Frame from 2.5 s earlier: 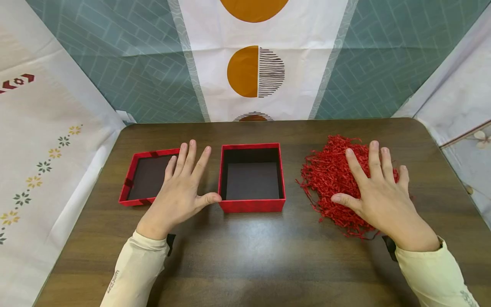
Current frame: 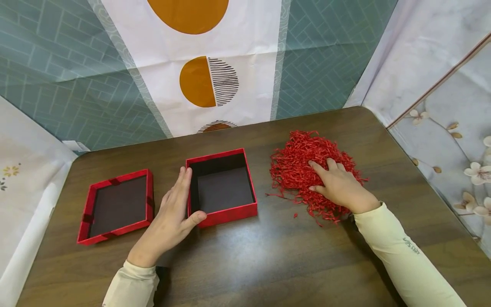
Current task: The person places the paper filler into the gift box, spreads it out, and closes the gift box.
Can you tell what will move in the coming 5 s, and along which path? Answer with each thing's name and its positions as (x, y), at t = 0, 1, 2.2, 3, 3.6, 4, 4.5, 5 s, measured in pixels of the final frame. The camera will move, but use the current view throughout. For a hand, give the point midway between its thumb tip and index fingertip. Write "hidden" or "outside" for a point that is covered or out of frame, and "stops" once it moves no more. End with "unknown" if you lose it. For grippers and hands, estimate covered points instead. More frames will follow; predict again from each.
large bundle of red shredded paper: (308, 173) (319, 170) (318, 142) (299, 130) (227, 172) (193, 188) (177, 202) (175, 204)
right hand: (308, 176) (334, 158) (346, 130) (333, 112) (269, 145) (236, 163) (208, 184) (204, 193)

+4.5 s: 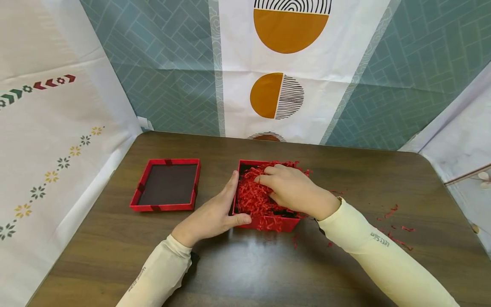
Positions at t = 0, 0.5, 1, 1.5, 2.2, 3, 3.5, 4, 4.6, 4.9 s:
right hand: (262, 188) (253, 195) (252, 194) (255, 189) (248, 201) (252, 184) (271, 172) (304, 171) (301, 202) (289, 199)

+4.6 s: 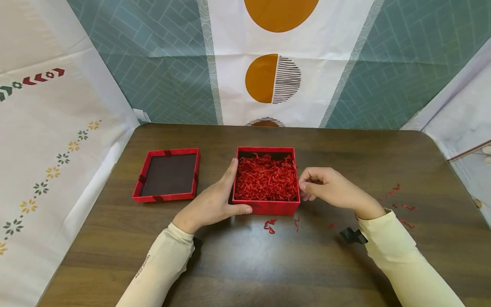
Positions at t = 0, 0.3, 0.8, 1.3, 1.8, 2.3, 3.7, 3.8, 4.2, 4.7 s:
right hand: (300, 188) (287, 186) (264, 174) (281, 191) (258, 254) (294, 253) (288, 164) (290, 171) (305, 197) (335, 205)

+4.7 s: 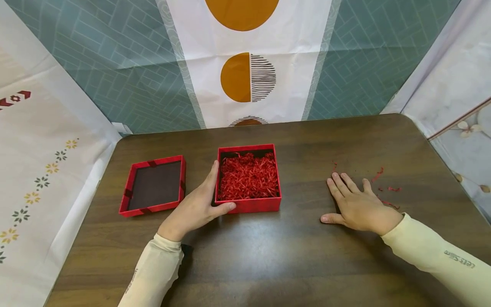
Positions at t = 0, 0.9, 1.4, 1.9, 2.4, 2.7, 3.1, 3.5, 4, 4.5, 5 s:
small clump of red paper scraps: (361, 203) (361, 203) (361, 203) (361, 203) (351, 199) (350, 203) (351, 206) (351, 208) (355, 218) stops
right hand: (320, 197) (329, 200) (388, 177) (390, 186) (349, 176) (345, 187) (346, 173) (330, 173) (330, 194) (343, 199) (385, 200)

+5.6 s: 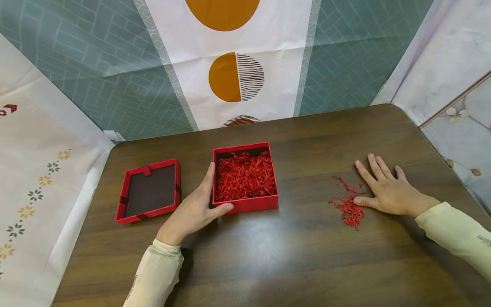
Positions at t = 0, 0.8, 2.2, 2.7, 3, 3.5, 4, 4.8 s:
small clump of red paper scraps: (351, 210) (349, 207) (350, 186) (348, 185) (344, 184) (342, 180) stops
right hand: (356, 180) (356, 199) (362, 187) (350, 179) (343, 182) (340, 180) (339, 180) (338, 186)

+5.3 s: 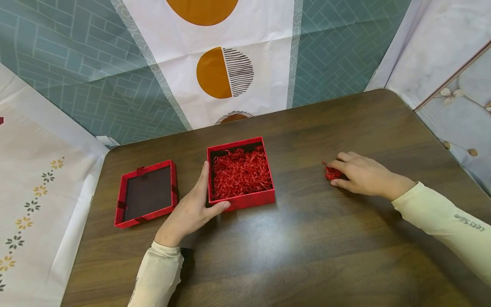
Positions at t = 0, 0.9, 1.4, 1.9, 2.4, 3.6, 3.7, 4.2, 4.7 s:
small clump of red paper scraps: (334, 172) (339, 169) (338, 153) (308, 143) (244, 144) hidden hidden hidden hidden
right hand: (329, 177) (337, 174) (336, 158) (306, 149) (242, 149) (395, 183) (395, 187) (352, 167) (347, 156)

